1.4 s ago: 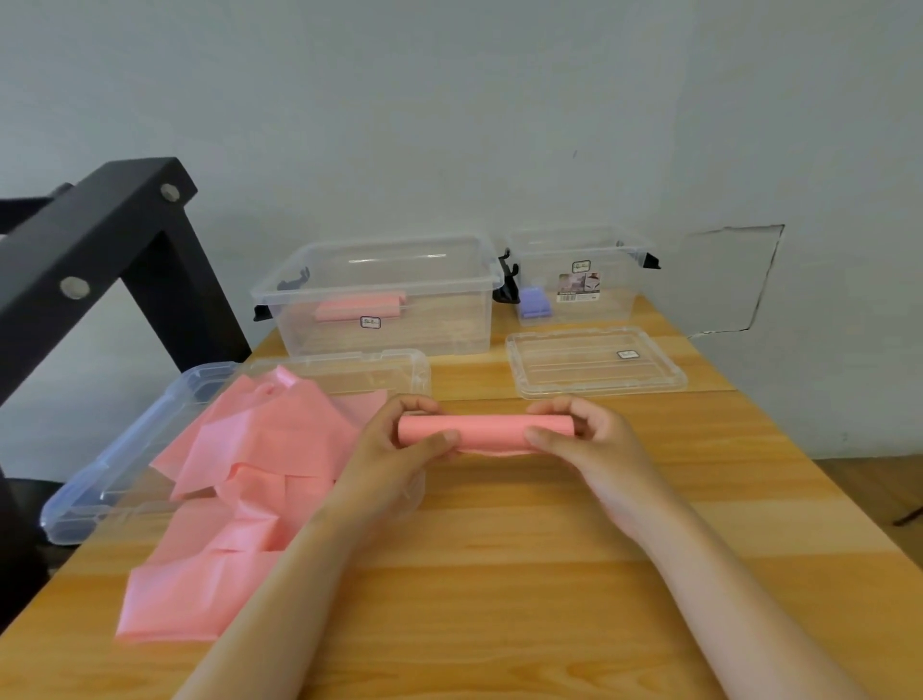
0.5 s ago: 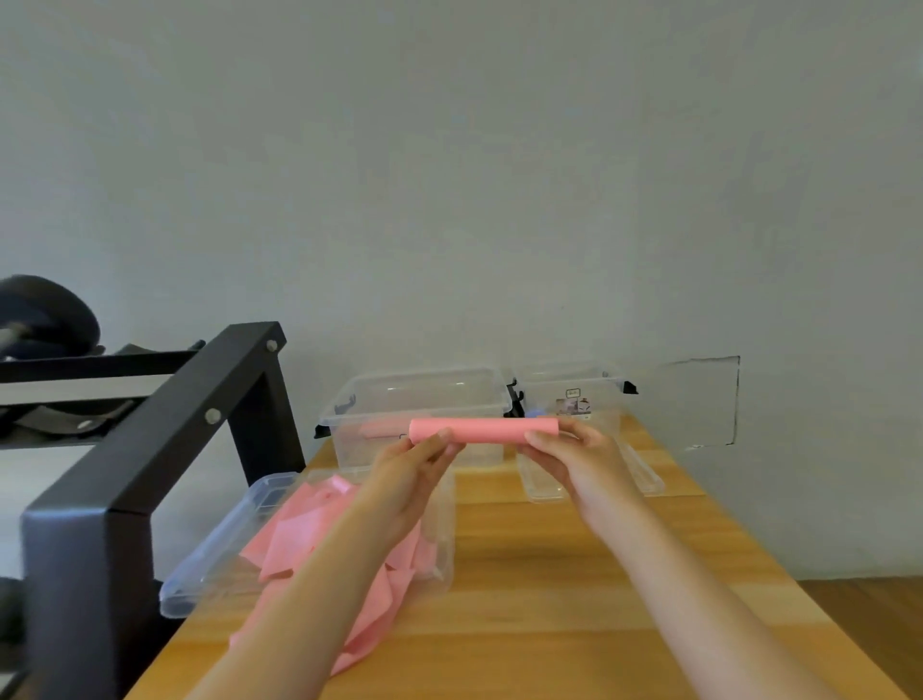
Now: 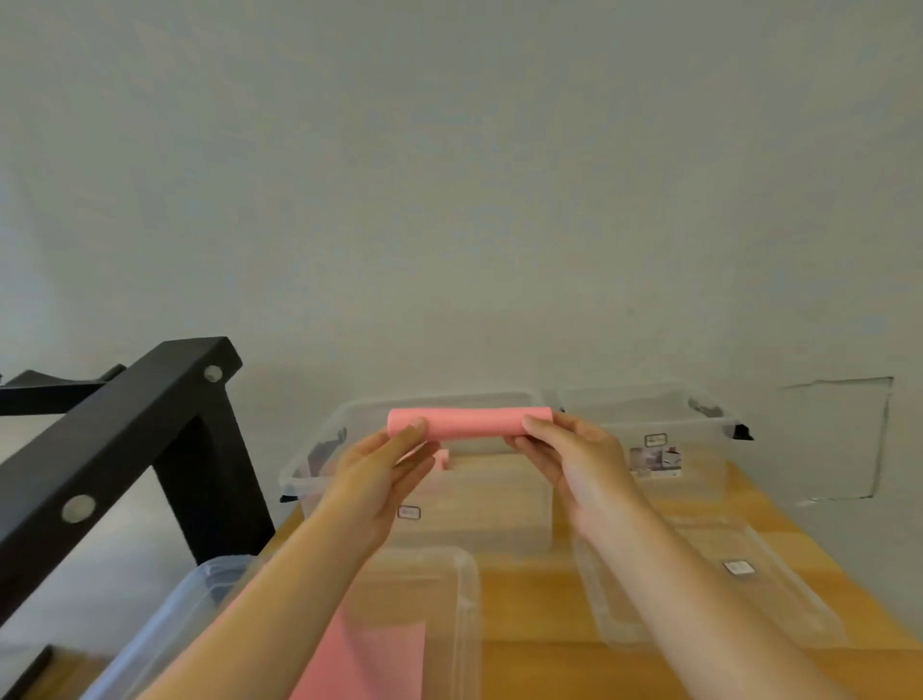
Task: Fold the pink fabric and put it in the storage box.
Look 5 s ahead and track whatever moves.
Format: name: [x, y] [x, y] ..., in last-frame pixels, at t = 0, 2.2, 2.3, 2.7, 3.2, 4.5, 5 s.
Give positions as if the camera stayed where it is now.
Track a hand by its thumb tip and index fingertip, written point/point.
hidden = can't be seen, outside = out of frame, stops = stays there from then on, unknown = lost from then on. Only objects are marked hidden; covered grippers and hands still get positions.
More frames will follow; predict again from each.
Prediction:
rolled pink fabric: [470, 423] [392, 490] stops
long pink fabric strip: [361, 664] [361, 664] [361, 664] [361, 664] [361, 664] [361, 664] outside
right hand: [523, 420]/[526, 411] [428, 491]/[441, 491] [430, 490]/[440, 488] [441, 429]/[442, 422] [453, 419]/[448, 400] outside outside

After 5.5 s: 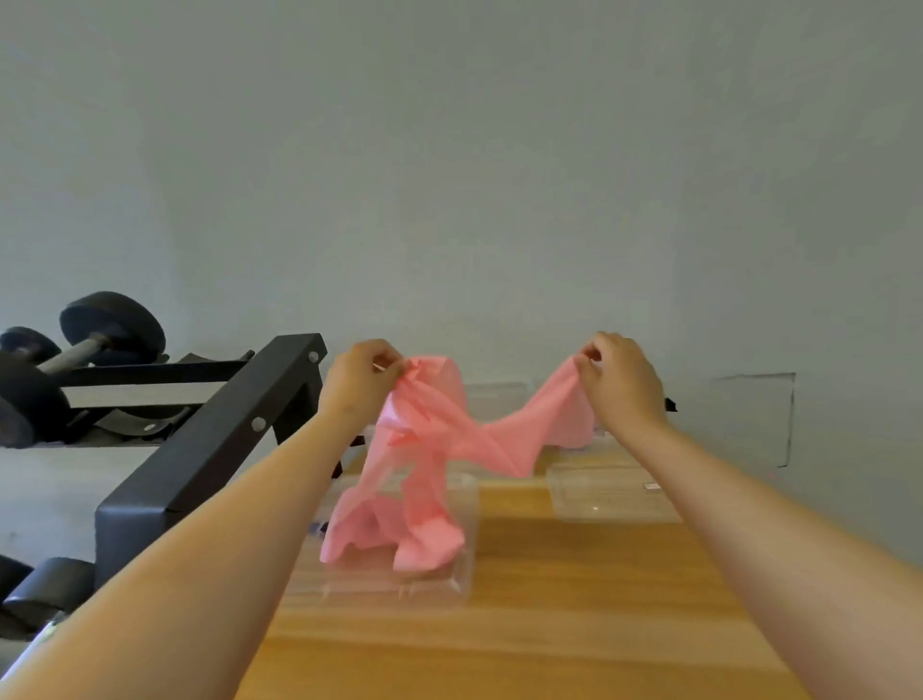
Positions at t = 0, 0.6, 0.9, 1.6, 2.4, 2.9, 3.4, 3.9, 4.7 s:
long pink fabric strip: [440, 440] [459, 530] [463, 532] [465, 539] [519, 504] [559, 420] [531, 360] [508, 490] [475, 562]
left hand: [407, 361]/[406, 371] [516, 566]/[524, 563] [535, 567]/[528, 560] [519, 567]/[536, 566] [517, 415]/[517, 415] [523, 207]/[523, 196] [486, 159]/[513, 144] [468, 357]/[479, 349] [499, 512]/[503, 513]
right hand: [583, 355]/[582, 360] [588, 545]/[579, 545] [577, 573]/[571, 575] [591, 590]/[604, 588] [620, 432]/[615, 441] [673, 206]/[656, 211] [650, 191]/[619, 176] [565, 345]/[556, 334] [578, 523]/[572, 516]

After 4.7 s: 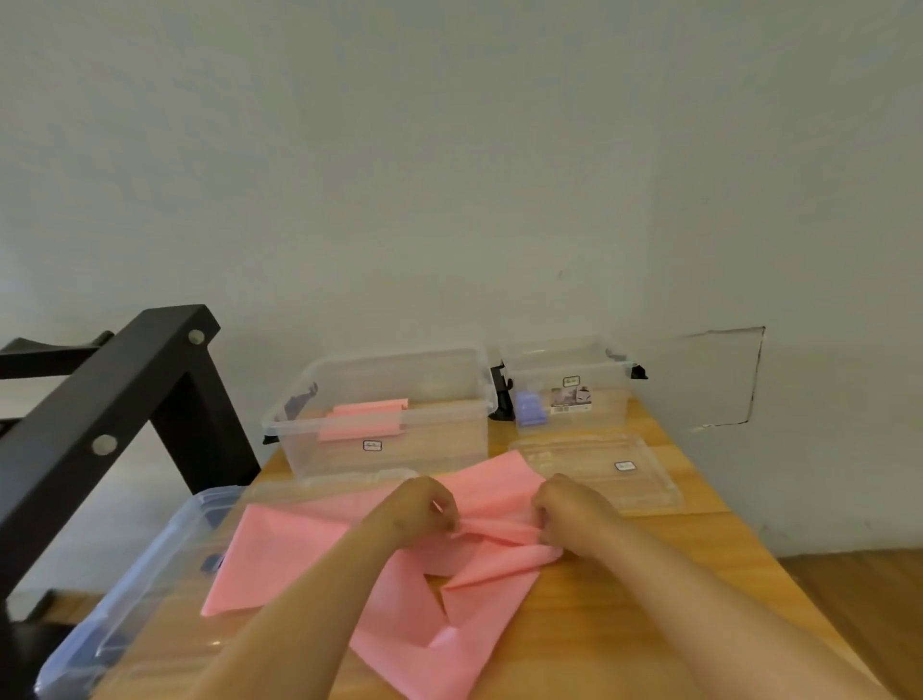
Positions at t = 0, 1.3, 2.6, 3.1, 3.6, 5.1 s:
long pink fabric strip: [425, 563] [491, 56] [456, 382] [469, 507] [470, 566] [466, 364]
left hand: [447, 526]/[452, 527] outside [359, 168]/[369, 181] [403, 352]/[411, 330] [448, 555]/[461, 545] [370, 30]/outside
right hand: [541, 532]/[535, 521] outside [566, 179]/[554, 163] [509, 378]/[487, 350] [515, 574]/[517, 563] [588, 23]/[560, 34]

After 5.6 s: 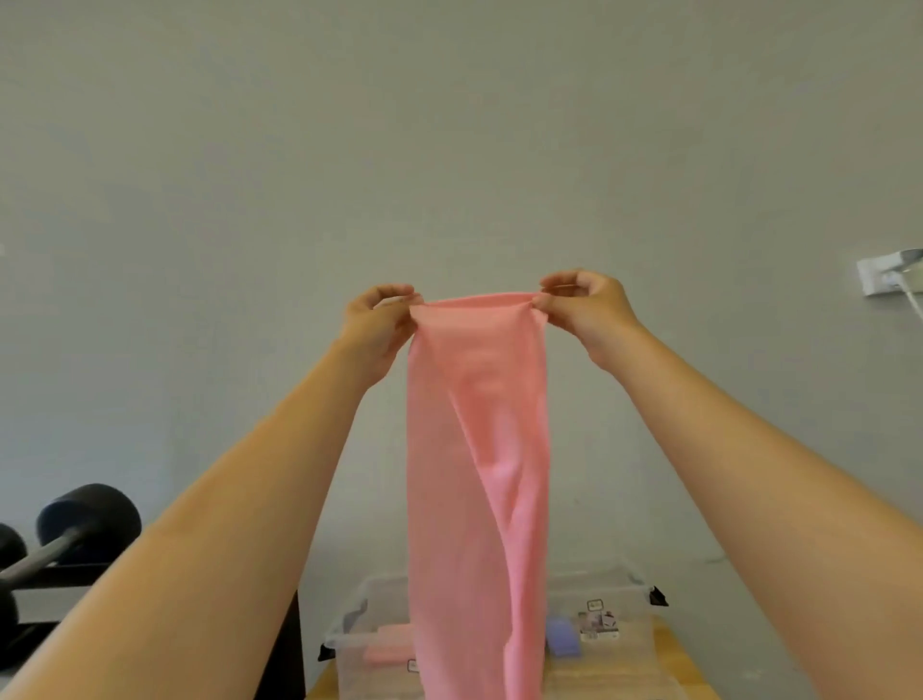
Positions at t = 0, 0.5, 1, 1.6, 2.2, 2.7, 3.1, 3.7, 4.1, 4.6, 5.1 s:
long pink fabric strip: [479, 491] [474, 586] outside outside outside [496, 698] [500, 684] [494, 663] [482, 567] [480, 578] [491, 613]
left hand: [419, 307]/[414, 296] [435, 438]/[428, 430] [457, 587]/[461, 569] outside [482, 617]/[475, 624] [463, 534]/[463, 533] [467, 518]/[494, 531] [442, 510]/[433, 505] [427, 418]/[425, 399] [430, 449]/[425, 425] [423, 475]/[420, 453]
right hand: [535, 307]/[543, 290] [528, 439]/[522, 423] [530, 615]/[517, 586] outside [553, 627]/[535, 628] [519, 536]/[512, 526] [503, 535]/[499, 519] [527, 509]/[522, 501] [518, 426]/[508, 409] [510, 455]/[499, 427] [512, 472]/[502, 452]

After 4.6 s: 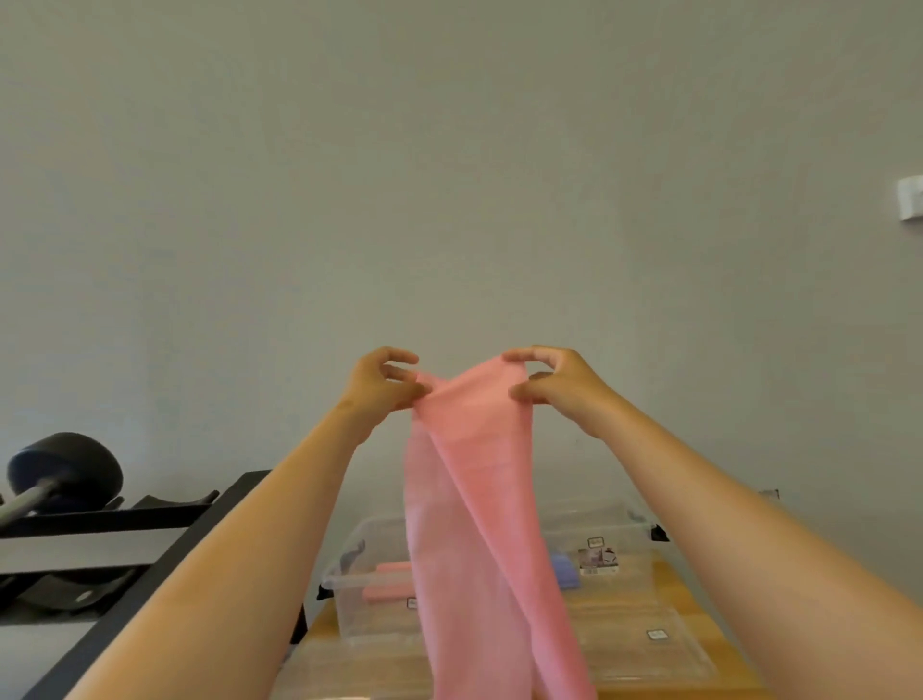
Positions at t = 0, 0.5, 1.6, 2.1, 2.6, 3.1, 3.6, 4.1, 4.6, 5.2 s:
long pink fabric strip: [483, 527] [495, 562] [495, 556] outside outside outside outside [513, 651] [528, 666] [525, 664]
left hand: [424, 389]/[418, 362] [417, 417]/[413, 394] [414, 396]/[398, 402] [420, 565]/[423, 558] [462, 679]/[474, 672] outside [468, 563]/[475, 567] [470, 517]/[458, 502] [471, 515]/[485, 520] [458, 506]/[457, 511]
right hand: [515, 393]/[502, 363] [516, 412]/[505, 391] [515, 395]/[529, 399] [511, 551]/[509, 550] [523, 666]/[510, 659] outside [531, 584]/[534, 583] [506, 456]/[509, 462] [503, 463]/[504, 469] [535, 467]/[538, 475]

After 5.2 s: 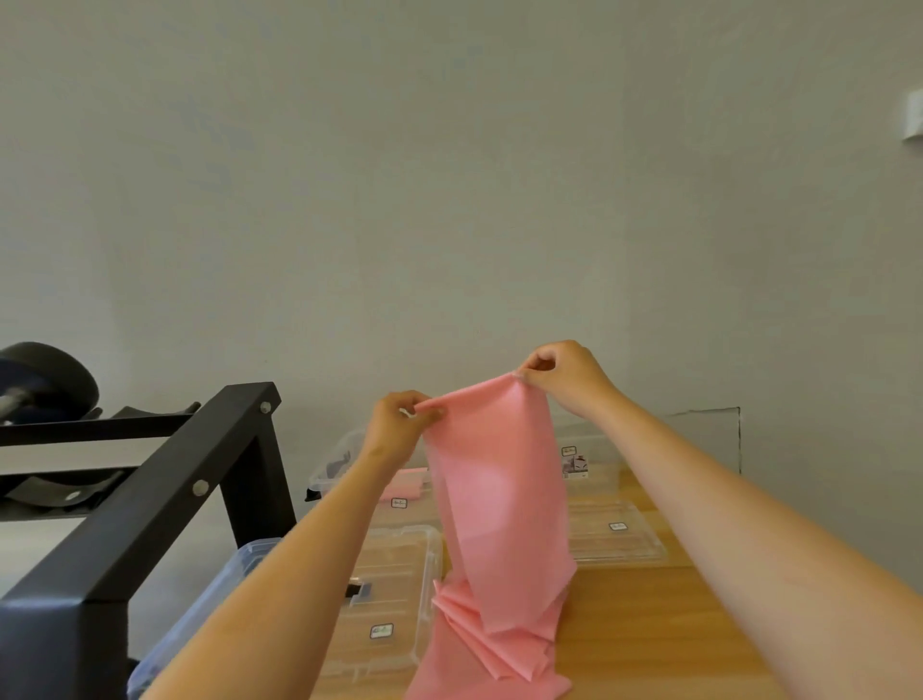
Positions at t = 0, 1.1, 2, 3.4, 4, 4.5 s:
long pink fabric strip: [500, 541] [493, 664] [495, 644] [494, 653] stops
left hand: [440, 410]/[440, 414] [461, 578]/[465, 570] [470, 695]/outside [454, 638]/[457, 641] [449, 632]/[460, 624] [443, 629]/[455, 638]
right hand: [516, 372]/[519, 380] [497, 577]/[491, 564] outside [561, 635]/[562, 636] [575, 629]/[563, 620] [560, 617]/[559, 633]

